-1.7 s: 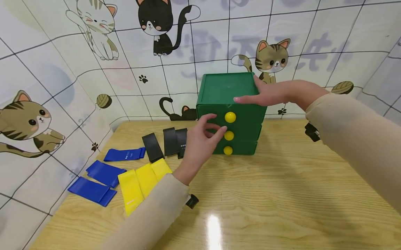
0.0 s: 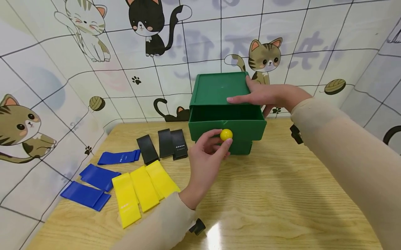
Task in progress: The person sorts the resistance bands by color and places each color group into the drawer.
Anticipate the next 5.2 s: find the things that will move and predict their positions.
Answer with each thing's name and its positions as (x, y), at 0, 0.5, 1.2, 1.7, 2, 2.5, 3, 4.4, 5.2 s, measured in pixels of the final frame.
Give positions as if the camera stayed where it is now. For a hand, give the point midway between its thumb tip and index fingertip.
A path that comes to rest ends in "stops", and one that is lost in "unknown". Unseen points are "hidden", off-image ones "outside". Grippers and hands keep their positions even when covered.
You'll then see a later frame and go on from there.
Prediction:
green drawer with yellow knob: (227, 125) (227, 134) (228, 138) stops
yellow resistance band: (163, 181) (163, 181) (163, 181) (163, 181) (163, 181) (163, 181) (162, 183) (154, 153) (161, 148)
left hand: (230, 136) (231, 151) (230, 157) (220, 160) (169, 141) (156, 163) (154, 167) (150, 133) (160, 116)

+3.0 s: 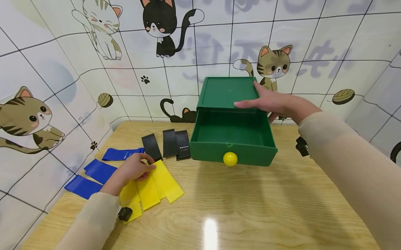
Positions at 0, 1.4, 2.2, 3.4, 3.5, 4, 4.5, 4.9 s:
yellow resistance band: (167, 181) (165, 150) (174, 144) (203, 134) (204, 131) (207, 129) stops
left hand: (157, 166) (156, 132) (168, 115) (210, 114) (210, 114) (211, 114) (208, 113) (186, 120)

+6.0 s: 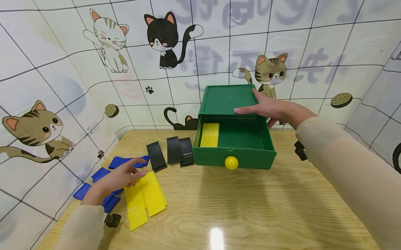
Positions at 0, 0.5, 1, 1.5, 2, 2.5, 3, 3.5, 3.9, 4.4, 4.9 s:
yellow resistance band: (154, 194) (153, 192) (160, 184) (162, 180) (160, 180) (160, 186) (159, 175) (164, 157) (170, 156) (193, 156) (220, 153)
left hand: (149, 168) (149, 178) (149, 175) (149, 173) (149, 172) (149, 176) (151, 164) (155, 151) (160, 144) (184, 142) (216, 137)

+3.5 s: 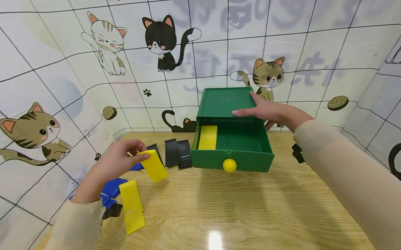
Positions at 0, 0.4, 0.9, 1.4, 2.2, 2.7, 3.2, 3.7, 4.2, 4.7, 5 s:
yellow resistance band: (154, 166) (158, 167) (179, 170) (209, 165) (231, 147) (230, 144) (229, 138) stops
left hand: (150, 156) (155, 149) (178, 149) (210, 144) (236, 120) (232, 120) (232, 122) (230, 125) (224, 120) (181, 134) (153, 150)

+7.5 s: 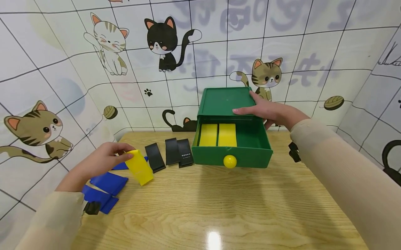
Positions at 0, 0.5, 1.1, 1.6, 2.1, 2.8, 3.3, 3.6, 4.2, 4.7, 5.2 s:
yellow resistance band: (139, 167) (153, 159) hidden hidden (209, 163) (245, 160) (255, 149) (254, 143) (252, 138) (249, 135) (246, 131)
left hand: (138, 154) (148, 144) (161, 132) (180, 132) (214, 136) (254, 136) (262, 123) (257, 115) (250, 119) (251, 119) (242, 119)
right hand: (246, 99) (246, 99) (246, 99) (246, 99) (246, 99) (248, 98) (245, 103) (245, 113) (248, 99) stops

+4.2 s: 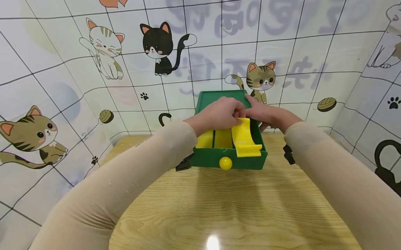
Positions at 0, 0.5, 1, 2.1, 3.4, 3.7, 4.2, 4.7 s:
green drawer with yellow knob: (227, 149) (227, 149) (227, 149) (227, 149) (230, 142) (227, 137) (226, 128) (225, 125)
yellow resistance band: (244, 139) (242, 137) (238, 132) (238, 132) (238, 132) (238, 132) (238, 132) hidden
left hand: (245, 121) (247, 122) (237, 121) (223, 160) (232, 156) (231, 148) (229, 135) (228, 129)

